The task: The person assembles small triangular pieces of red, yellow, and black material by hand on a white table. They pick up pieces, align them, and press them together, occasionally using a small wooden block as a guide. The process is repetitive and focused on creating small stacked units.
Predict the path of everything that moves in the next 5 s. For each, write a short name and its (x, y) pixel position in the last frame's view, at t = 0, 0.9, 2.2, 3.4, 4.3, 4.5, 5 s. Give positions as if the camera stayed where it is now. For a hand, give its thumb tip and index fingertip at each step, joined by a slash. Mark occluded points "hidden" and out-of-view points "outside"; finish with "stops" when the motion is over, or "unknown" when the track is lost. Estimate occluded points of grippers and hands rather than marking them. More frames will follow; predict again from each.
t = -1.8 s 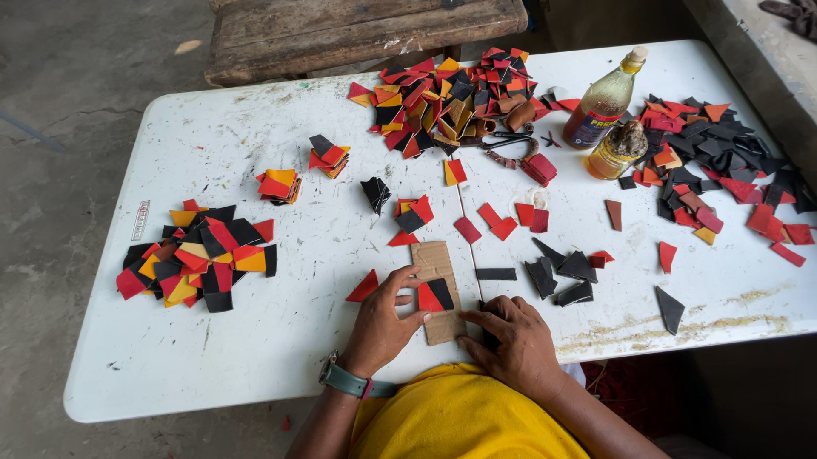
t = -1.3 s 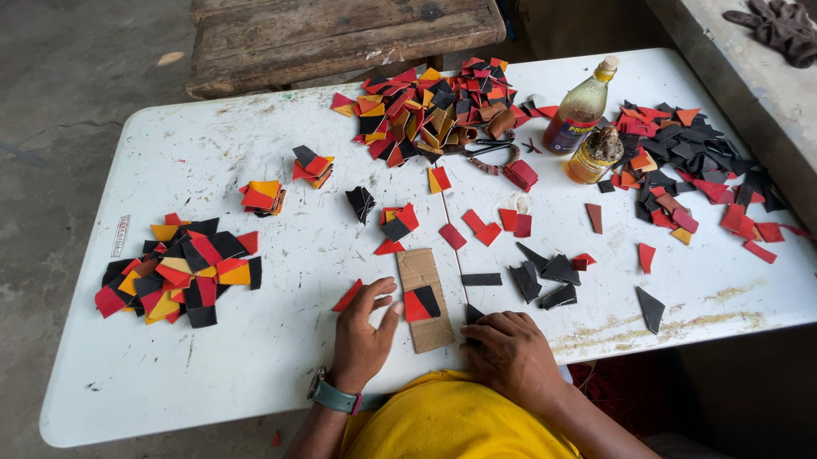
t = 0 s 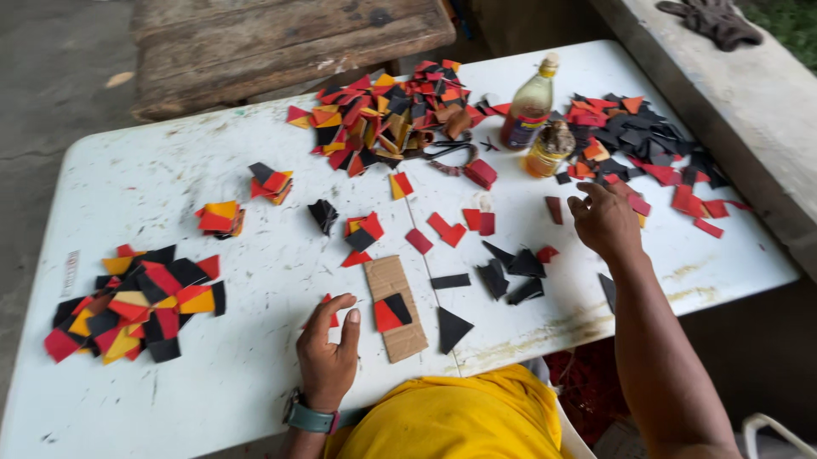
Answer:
red and black leather patch: (392, 312) (392, 305) (391, 300) (404, 291) (401, 302) (403, 305) (399, 265)
brown leather strip: (554, 209) (419, 302) (413, 299) (437, 298) (436, 303) (434, 310) (428, 260)
left hand: (354, 314)/(348, 300) (400, 318)/(394, 300) (405, 311)/(386, 285) (422, 285)/(413, 276) (425, 291)/(416, 288) (423, 286)/(417, 285) (413, 275)/(409, 256)
right hand: (571, 202)/(580, 187) (426, 297)/(426, 276) (446, 290)/(448, 278) (444, 283)/(433, 279) (440, 286)/(436, 289) (434, 289)/(433, 287) (442, 273)/(434, 276)

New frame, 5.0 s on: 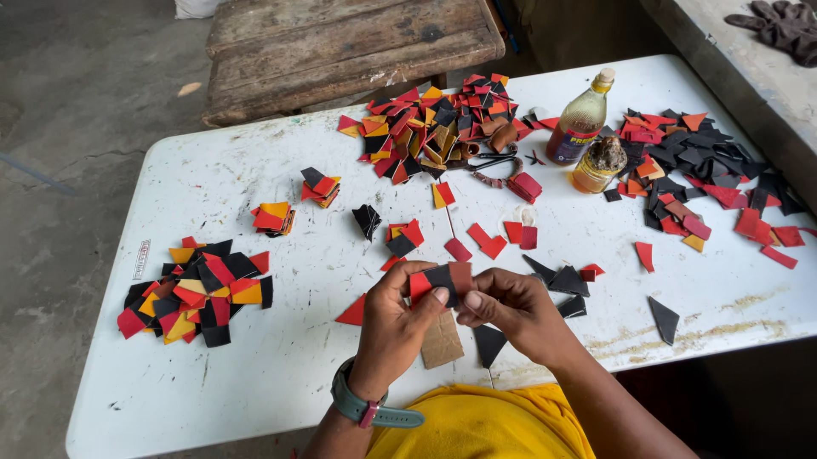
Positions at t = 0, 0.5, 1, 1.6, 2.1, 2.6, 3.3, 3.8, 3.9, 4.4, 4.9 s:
red and black leather patch: (430, 283) (440, 276) (442, 278) (444, 281) (440, 287) (428, 287) (451, 308) (447, 320) (445, 316) (433, 304) (193, 278)
brown leather strip: (461, 277) (468, 277) (469, 276) (471, 279) (470, 282) (454, 281) (474, 307) (463, 322) (472, 315) (462, 298) (214, 273)
left hand: (445, 292)/(441, 272) (451, 292)/(443, 252) (459, 292)/(449, 259) (460, 303)/(446, 258) (458, 305)/(444, 261) (444, 296)/(444, 273) (453, 293)/(457, 290) (445, 297)/(452, 292) (441, 305)/(451, 293) (441, 312)/(445, 293) (200, 289)/(177, 278)
right hand: (475, 291)/(467, 293) (478, 289)/(471, 304) (472, 295)/(478, 307) (480, 301)/(478, 318) (476, 306)/(484, 323) (464, 302)/(462, 299) (473, 285)/(468, 288) (461, 302)/(461, 302) (470, 293)/(462, 294) (461, 311)/(457, 306) (513, 292)/(510, 280)

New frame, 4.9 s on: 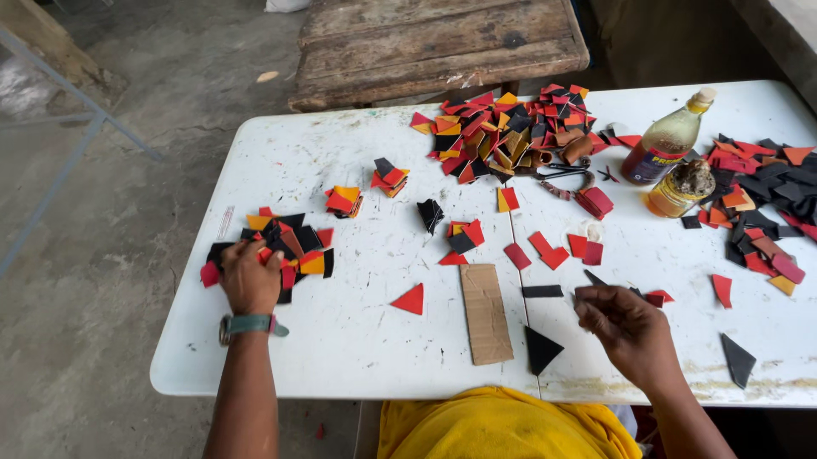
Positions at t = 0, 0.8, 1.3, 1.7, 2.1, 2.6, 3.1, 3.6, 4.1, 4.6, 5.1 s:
stack of multicolored leather patches: (343, 204) (343, 204) (343, 204) (354, 204) (358, 211) (356, 220) (389, 279) (391, 284) (390, 271) (395, 262) (392, 261)
yellow and red leather patch: (342, 198) (342, 198) (342, 198) (356, 200) (362, 203) (360, 216) (392, 281) (393, 289) (395, 284) stops
left hand: (277, 254)/(259, 242) (424, 302)/(411, 281) (353, 227)/(346, 211) (357, 196)/(353, 191) (358, 211)/(349, 198) (370, 225)/(346, 203) (406, 298)/(385, 248) (394, 298)/(384, 280) (392, 289)/(381, 285) (394, 285)/(388, 271) (384, 280)/(388, 274)
right hand: (582, 311)/(579, 297) (570, 349)/(578, 330) (583, 340)/(589, 322) (586, 338)/(592, 324) (584, 332)/(589, 320) (588, 338)/(592, 325) (559, 337)/(561, 322) (527, 327)/(529, 313) (491, 314)/(490, 299) (417, 298)/(409, 273) (417, 296)/(409, 268)

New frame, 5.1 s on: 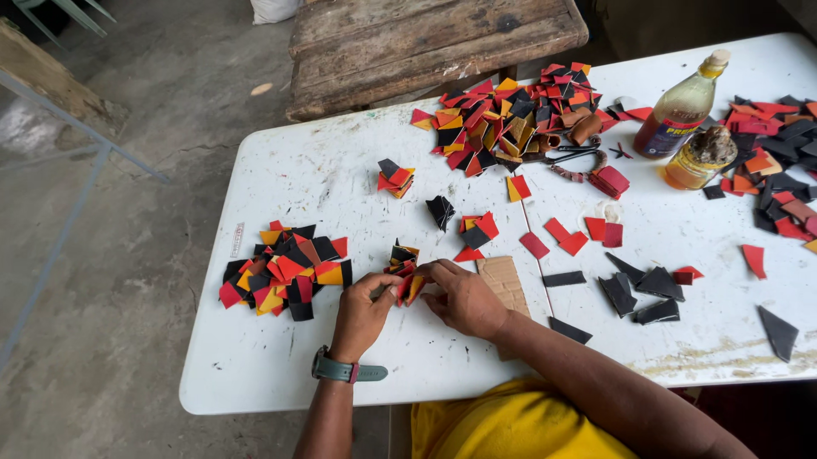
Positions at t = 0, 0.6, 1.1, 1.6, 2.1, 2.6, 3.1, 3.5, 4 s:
yellow and red leather patch: (411, 288) (408, 292) (433, 277) (507, 300) (502, 307) (506, 308) stops
black rectangular leather strip: (563, 279) (563, 279) (563, 279) (563, 279) (563, 279) (563, 279) (563, 279) (559, 283) (528, 299)
left hand: (396, 285)/(400, 278) (399, 280)/(398, 277) (398, 283)/(391, 280) (491, 300)/(490, 292) (489, 306)/(482, 308) (495, 308)/(477, 296) (493, 327)/(494, 313) (514, 333)/(508, 318) (506, 325)/(509, 312)
right hand: (431, 298)/(419, 271) (417, 295)/(411, 277) (440, 288)/(444, 274) (525, 301)/(519, 275) (564, 356)/(552, 331) (540, 366)/(527, 345) (596, 300)/(592, 286) (568, 292)/(571, 284) (540, 303)/(539, 295)

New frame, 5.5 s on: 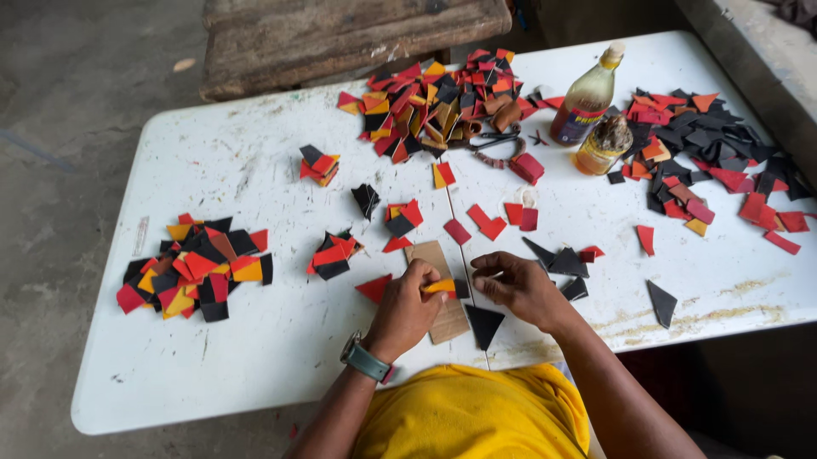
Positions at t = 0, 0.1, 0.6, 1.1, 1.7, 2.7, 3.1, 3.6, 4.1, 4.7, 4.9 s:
yellow and red leather patch: (440, 289) (445, 283) (450, 280) (446, 270) (442, 273) (450, 286) (449, 282) (445, 288) (460, 291) (461, 277) (461, 280)
black rectangular leather strip: (462, 289) (465, 279) (481, 279) (481, 266) (475, 267) (481, 289) (479, 287) (477, 297) (485, 292) (486, 278) (484, 277)
left hand: (450, 296)/(435, 274) (451, 290)/(441, 268) (470, 302)/(473, 271) (465, 290)/(460, 259) (464, 290)/(454, 259) (466, 291)/(464, 276) (462, 286)/(463, 270) (464, 292)/(462, 279) (463, 276)/(469, 275) (461, 263)/(465, 256) (461, 264)/(467, 260)
right hand: (478, 284)/(475, 268) (476, 292)/(470, 270) (492, 294)/(480, 287) (487, 287)/(483, 274) (480, 290)/(483, 276) (483, 287)/(481, 277) (482, 287)/(482, 275) (476, 295)/(480, 289) (487, 273)/(483, 268) (490, 256)/(486, 251) (487, 262)/(485, 247)

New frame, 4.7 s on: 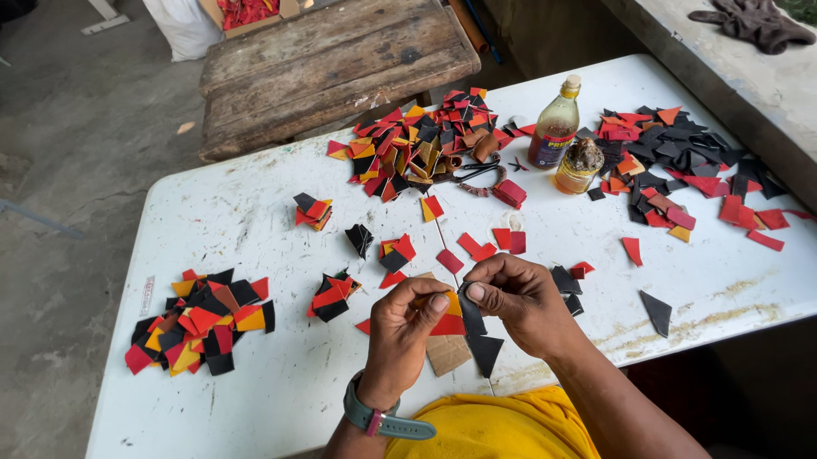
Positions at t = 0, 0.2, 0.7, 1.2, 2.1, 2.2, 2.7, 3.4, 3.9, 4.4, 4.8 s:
yellow and red leather patch: (448, 314) (449, 317) (449, 316) (445, 322) (439, 333) (439, 336) (422, 325) (417, 307) (422, 309) stops
black rectangular leather strip: (472, 312) (471, 312) (468, 312) (465, 318) (458, 328) (459, 331) (439, 323) (436, 296) stops
left hand: (447, 300)/(451, 293) (447, 301)/(454, 296) (448, 303)/(450, 300) (452, 314)/(449, 317) (439, 311)/(442, 313) (440, 312)/(443, 314) (426, 320)/(418, 298) (424, 329)/(428, 318) (422, 329)/(426, 318) (427, 329)/(426, 318) (429, 331)/(424, 320)
right hand: (475, 290)/(472, 286) (474, 297)/(470, 282) (469, 300)/(466, 277) (460, 323)/(451, 305) (455, 316)/(453, 313) (455, 317)/(452, 314) (454, 325)/(448, 295) (440, 330)/(433, 295) (438, 328)/(430, 296) (446, 340)/(436, 305) (454, 363)/(441, 320)

